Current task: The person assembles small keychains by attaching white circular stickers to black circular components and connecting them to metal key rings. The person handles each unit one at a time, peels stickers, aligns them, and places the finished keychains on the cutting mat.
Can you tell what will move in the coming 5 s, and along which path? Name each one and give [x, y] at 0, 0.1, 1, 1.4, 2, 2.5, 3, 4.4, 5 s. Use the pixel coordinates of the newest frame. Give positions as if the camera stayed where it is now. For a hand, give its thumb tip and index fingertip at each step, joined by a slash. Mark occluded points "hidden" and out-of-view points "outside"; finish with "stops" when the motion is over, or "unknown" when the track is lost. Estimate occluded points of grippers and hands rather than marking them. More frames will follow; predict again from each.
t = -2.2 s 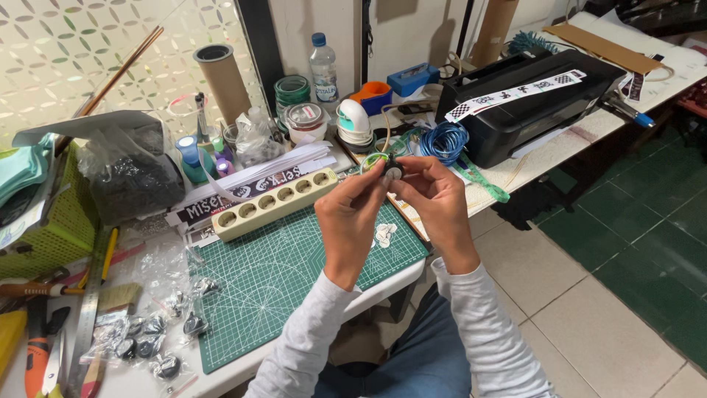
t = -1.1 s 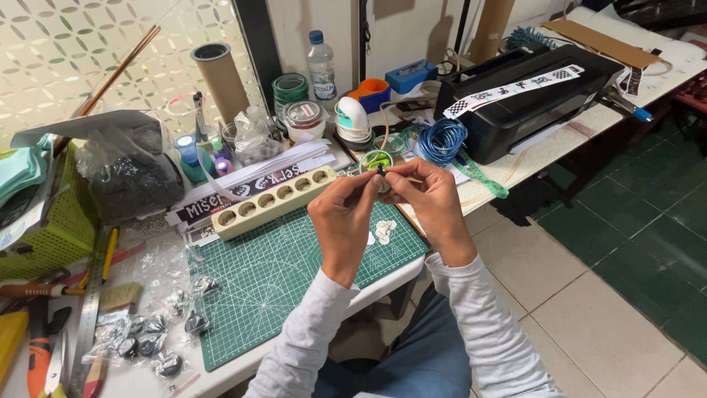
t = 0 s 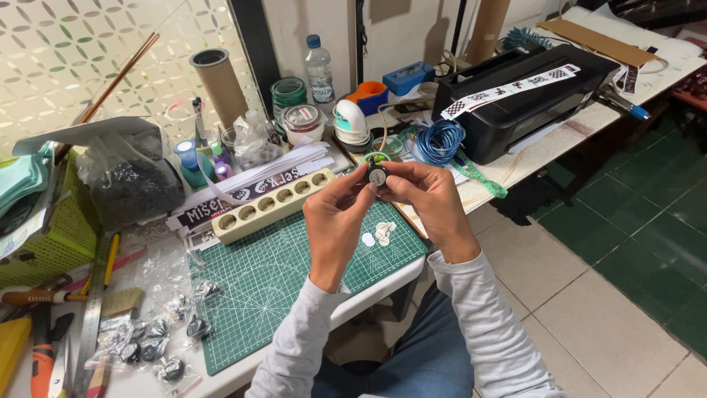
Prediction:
black badge reel with white sticker: [377, 176] [376, 176] [372, 180] [369, 185] [383, 131] [380, 125] [381, 124] [388, 123] [390, 118]
left hand: [371, 187]/[363, 165] [373, 186]/[362, 164] [362, 189]/[359, 170] [344, 195]/[351, 176] [282, 226]/[272, 214] [285, 227]/[278, 223] stops
right hand: [392, 180]/[381, 165] [391, 183]/[382, 166] [384, 185]/[376, 167] [372, 202]/[372, 169] [385, 149]/[394, 128] [385, 142]/[387, 119] [384, 139]/[393, 112] [391, 136]/[395, 114] [392, 132]/[396, 112]

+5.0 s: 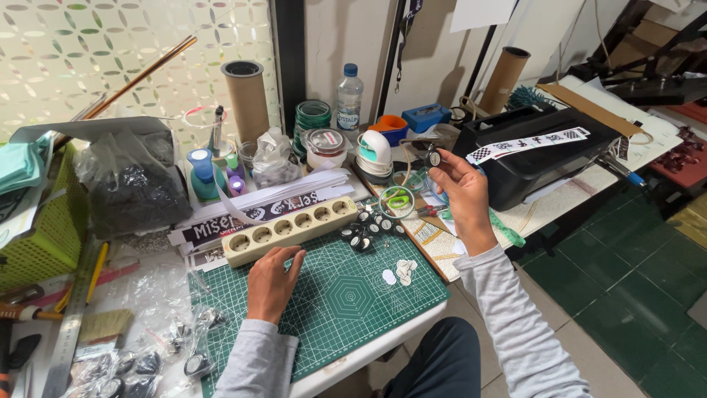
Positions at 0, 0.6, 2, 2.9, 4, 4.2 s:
black badge reel with white sticker: [433, 158] [430, 161] [374, 236] [377, 242] stops
plain black badge reel: [197, 366] [197, 366] [197, 366] [197, 366] [177, 379] [176, 380]
small clear plastic bag: [197, 362] [197, 362] [197, 362] [197, 362] [175, 374] [175, 371]
left hand: [303, 253]/[297, 249] [304, 254]/[298, 250] [307, 260]/[301, 257] [324, 303]/[318, 290] [190, 378]/[167, 358] [189, 368]/[175, 363]
right hand: [430, 171]/[435, 151] [426, 174]/[437, 152] [372, 244]/[376, 227] [332, 308]/[329, 299] [328, 315]/[323, 306] [329, 314]/[323, 305]

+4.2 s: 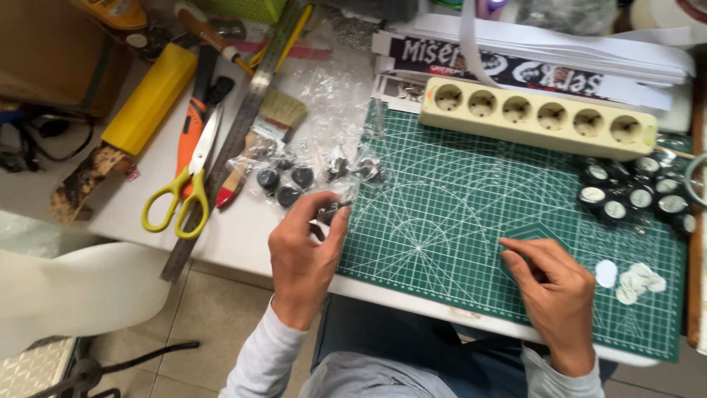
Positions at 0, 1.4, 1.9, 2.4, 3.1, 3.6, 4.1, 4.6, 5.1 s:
plain black badge reel: [329, 212] [522, 309] [539, 294] [487, 273] [484, 312] [477, 310] [480, 319] [502, 285] [497, 235]
small clear plastic bag: [331, 206] [278, 186] [290, 175] stops
left hand: [343, 216]/[334, 201] [267, 192]/[267, 198] [301, 199]/[283, 173] [481, 265]/[493, 258] [487, 309]/[481, 295] [500, 311]/[476, 297] [486, 291]/[478, 293] [506, 252]/[512, 217] [509, 203]/[526, 172]
right hand: [505, 254]/[505, 238] [542, 318]/[532, 290] [554, 303]/[557, 273] [491, 294]/[517, 264] [484, 333]/[494, 290] [482, 331]/[487, 298] [478, 341]/[496, 302] [498, 302]/[516, 267] [493, 252]/[511, 225]

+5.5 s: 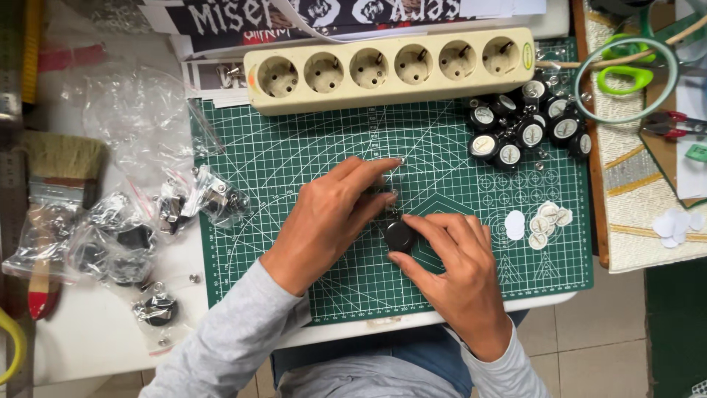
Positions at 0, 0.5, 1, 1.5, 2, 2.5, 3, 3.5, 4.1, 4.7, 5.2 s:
left hand: [393, 198]/[397, 160] [382, 260]/[388, 215] [383, 253]/[382, 225] [382, 256]/[383, 226] [382, 259]/[384, 224] [401, 253]/[380, 215] [399, 240]/[374, 213] [390, 239]/[368, 212] stops
right hand: [392, 259]/[407, 219] [403, 259]/[410, 219] [402, 259]/[411, 222] [401, 260]/[409, 222] [402, 262]/[411, 222] [415, 253]/[426, 220] [584, 238]/[589, 215] [574, 241]/[582, 217] [574, 244]/[581, 224] [574, 230]/[573, 209] [570, 220]/[566, 195]

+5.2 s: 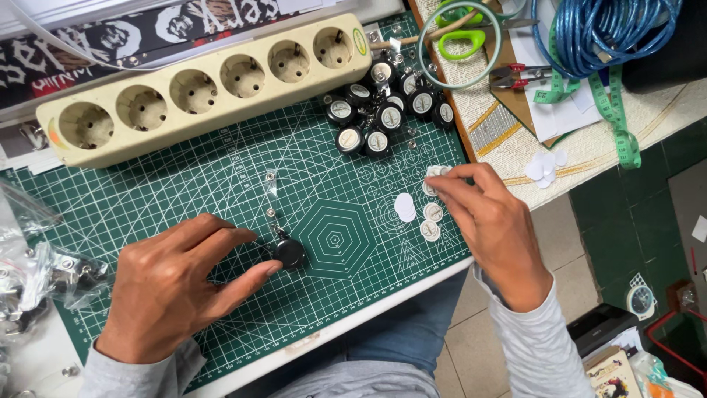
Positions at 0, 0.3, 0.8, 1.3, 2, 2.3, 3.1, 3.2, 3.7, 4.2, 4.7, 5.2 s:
round white printed sticker: [433, 186] [429, 185] [433, 186] [443, 177] [397, 285] [368, 348] [361, 371] [365, 377] [346, 369] [350, 378] [354, 377] [357, 380]
left hand: [272, 265]/[244, 243] [272, 266]/[245, 241] [274, 265]/[245, 242] [277, 266]/[247, 244] [360, 328]/[357, 296] [358, 366]/[360, 332] [349, 390]/[350, 356] [357, 392]/[351, 351] [338, 378]/[333, 355] [346, 388]/[338, 366] outside/[352, 373] outside/[353, 375]
right hand: [443, 199]/[432, 177] [437, 198]/[426, 178] [436, 192]/[429, 176] [458, 178]/[452, 170] [406, 286]/[396, 268] [385, 339]/[371, 321] [381, 359]/[367, 334] [376, 354]/[365, 330] [369, 370]/[357, 361] [366, 372]/[356, 374] stops

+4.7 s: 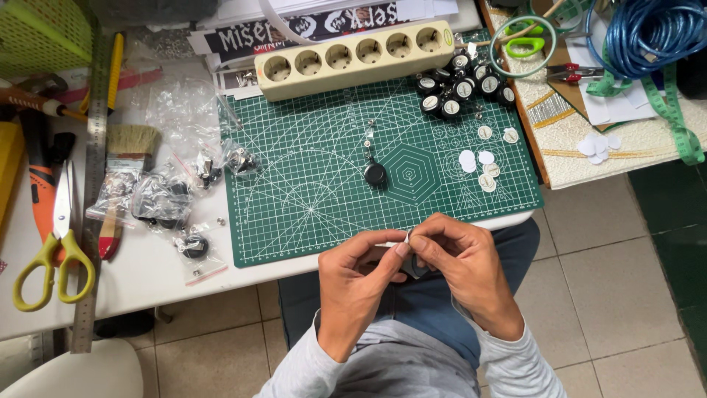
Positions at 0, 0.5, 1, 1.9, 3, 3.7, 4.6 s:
round white printed sticker: [407, 238] [408, 241] [409, 254] [409, 260] [408, 263] [390, 248] [391, 235]
white sticker backing paper: hidden hidden hidden hidden [413, 259] [619, 153] [591, 157]
left hand: [403, 246]/[406, 232] [402, 252]/[406, 232] [405, 262]/[409, 235] [410, 278]/[413, 244] [399, 274]/[404, 262] [379, 255]/[379, 244] [380, 234]/[390, 224]
right hand: [414, 241]/[407, 244] [417, 242]/[411, 246] [420, 245]/[415, 257] [420, 244]/[405, 252] [419, 244]/[411, 254] [622, 154]/[627, 155] [542, 186]/[539, 178]

